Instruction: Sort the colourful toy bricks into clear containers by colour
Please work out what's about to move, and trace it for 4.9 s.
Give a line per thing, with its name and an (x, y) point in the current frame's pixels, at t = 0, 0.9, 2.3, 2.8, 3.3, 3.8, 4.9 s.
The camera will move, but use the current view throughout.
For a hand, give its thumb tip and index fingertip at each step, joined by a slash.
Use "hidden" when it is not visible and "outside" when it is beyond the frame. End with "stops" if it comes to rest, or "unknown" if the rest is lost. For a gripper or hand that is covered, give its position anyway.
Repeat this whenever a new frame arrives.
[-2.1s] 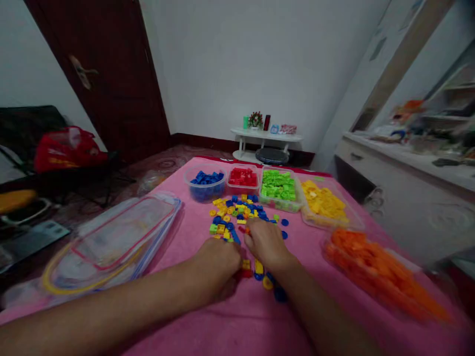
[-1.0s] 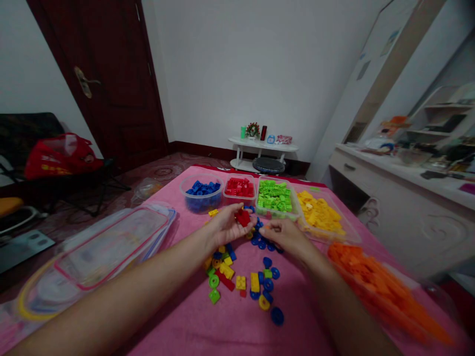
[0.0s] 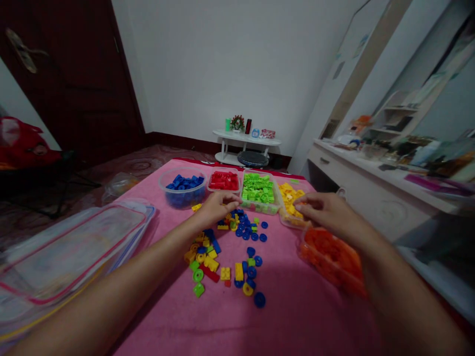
long flat red brick: (210, 273) (210, 273) (210, 273) (210, 273) (210, 273) (210, 265) (231, 252)
bunch of small orange bricks: hidden hidden (240, 222) (232, 211) (226, 212) (211, 205) (207, 202)
left hand: (239, 206)/(242, 206) (212, 212)/(220, 210) (228, 222)/(229, 221) (229, 213)/(231, 212) (227, 197)/(235, 204) (218, 194)/(220, 197) (215, 191)/(218, 192)
right hand: (296, 209)/(294, 213) (231, 222)/(226, 220) (244, 223)/(240, 221) (236, 210)/(234, 205) (235, 206)/(235, 200) (213, 268)/(214, 262) (238, 244)/(228, 244)

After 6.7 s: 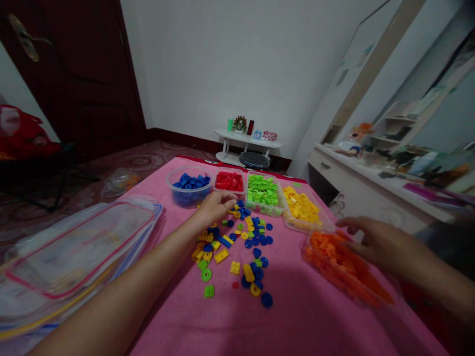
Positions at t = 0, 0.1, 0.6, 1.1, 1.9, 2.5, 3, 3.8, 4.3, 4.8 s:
blue round disc: (266, 299) (266, 299) (266, 299) (266, 299) (266, 299) (266, 299) (266, 299) (266, 299) (267, 299) (270, 258)
left hand: (237, 203)/(239, 202) (234, 207)/(236, 206) (215, 217)/(218, 217) (226, 221)/(229, 218) (231, 236)/(238, 236) (244, 241)/(250, 243) (241, 205)/(247, 216) (209, 159)/(210, 164) (277, 320)/(281, 271) (253, 235)/(254, 229)
right hand: (343, 238)/(335, 226) (334, 238)/(326, 226) (241, 224)/(234, 224) (250, 218)/(244, 214) (268, 240)/(264, 235) (264, 240)/(254, 240) (264, 229)/(257, 227) (264, 208)/(260, 208) (269, 214)/(264, 213) (269, 216)/(265, 216)

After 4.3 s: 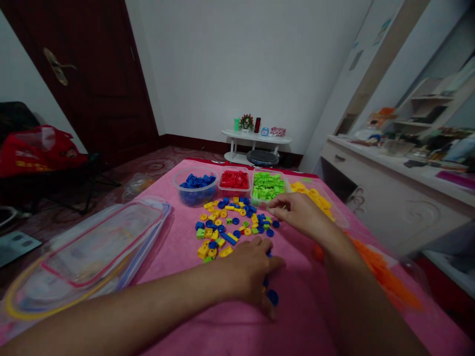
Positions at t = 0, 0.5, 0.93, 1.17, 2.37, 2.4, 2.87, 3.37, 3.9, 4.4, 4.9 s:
tiny red piece: (240, 281) (240, 281) (240, 281) hidden hidden hidden (242, 216) hidden hidden hidden hidden
blue round disc: (272, 298) (276, 256) stops
left hand: (282, 319)/(287, 269) (258, 232)/(259, 226) (234, 213)/(235, 214) (233, 217)/(234, 218) (237, 224)/(240, 226) (237, 224)/(240, 225) (244, 202)/(251, 211) (248, 156)/(247, 156) (239, 218)/(244, 219) (232, 218)/(237, 216) (222, 212)/(227, 213)
right hand: (273, 210)/(268, 209) (273, 212)/(269, 213) (254, 268)/(249, 265) (239, 281)/(232, 274) (248, 222)/(247, 224) (248, 221)/(247, 223) (253, 201)/(252, 201) (268, 199)/(266, 202) (251, 222)/(243, 221) (240, 229)/(235, 217) (240, 231)/(234, 229)

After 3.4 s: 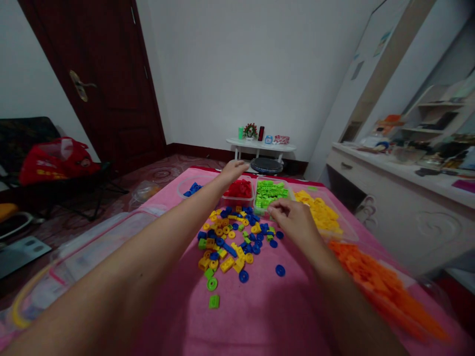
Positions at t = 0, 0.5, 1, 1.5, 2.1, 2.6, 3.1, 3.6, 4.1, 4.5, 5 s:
bunch of small green bricks: hidden hidden hidden hidden (252, 220) (269, 200) hidden hidden hidden hidden hidden
left hand: (250, 166)/(250, 166) (242, 228)/(246, 228) (235, 228)/(240, 226) (224, 222)/(230, 222) (251, 219)/(260, 211) (238, 193)/(244, 191) (225, 181)/(230, 180) (228, 189)/(233, 187) (222, 219)/(229, 218) (225, 235)/(230, 233) (233, 223)/(238, 222)
right hand: (271, 209)/(268, 212) (253, 232)/(245, 231) (243, 240)/(237, 227) (243, 242)/(236, 240) (257, 212)/(252, 215) (266, 192)/(269, 194) (222, 214)/(216, 211) (236, 232)/(236, 233) (264, 225)/(259, 227) (270, 224)/(265, 224) (270, 235)/(268, 231)

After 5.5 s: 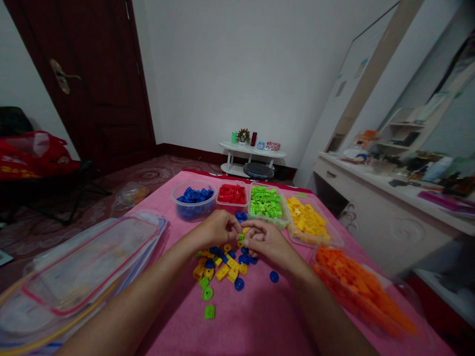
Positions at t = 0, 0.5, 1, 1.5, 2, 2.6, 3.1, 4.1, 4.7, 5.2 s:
green square brick: (209, 311) (209, 311) (209, 311) (209, 311) (209, 311) (209, 311) (209, 311) (209, 311) (221, 292) (219, 295)
left hand: (234, 236)/(241, 236) (245, 237)/(247, 233) (229, 221)/(231, 219) (235, 237)/(237, 222) (234, 237)/(236, 220) (234, 236)/(237, 222) (234, 237)/(238, 222) (237, 228)/(238, 227) (219, 202)/(222, 208) (201, 256)/(206, 246)
right hand: (245, 240)/(242, 227) (245, 243)/(246, 237) (270, 214)/(270, 211) (255, 218)/(252, 217) (262, 217)/(261, 217) (261, 218)/(259, 218) (265, 240)/(259, 234) (267, 221)/(263, 216) (219, 274)/(211, 269) (233, 261)/(224, 261)

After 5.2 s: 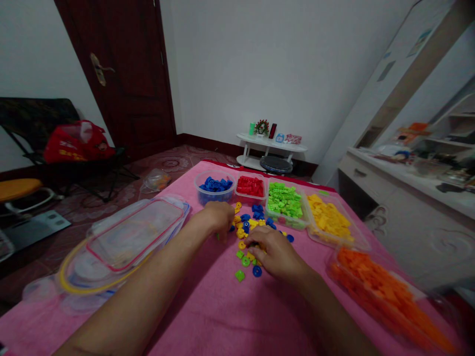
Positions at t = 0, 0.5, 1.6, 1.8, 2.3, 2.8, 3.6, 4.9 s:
left hand: (222, 241)/(227, 233) (225, 230)/(229, 230) (246, 213)/(247, 208) (251, 221)/(254, 216) (246, 227)/(250, 222) (246, 233)/(250, 231) (249, 234)/(252, 233) (233, 178)/(233, 176)
right hand: (252, 250)/(243, 249) (239, 267)/(236, 265) (290, 191)/(290, 192) (291, 192)/(289, 191) (270, 240)/(264, 234) (276, 242)/(265, 237) (274, 235)/(268, 228) (274, 219)/(269, 217)

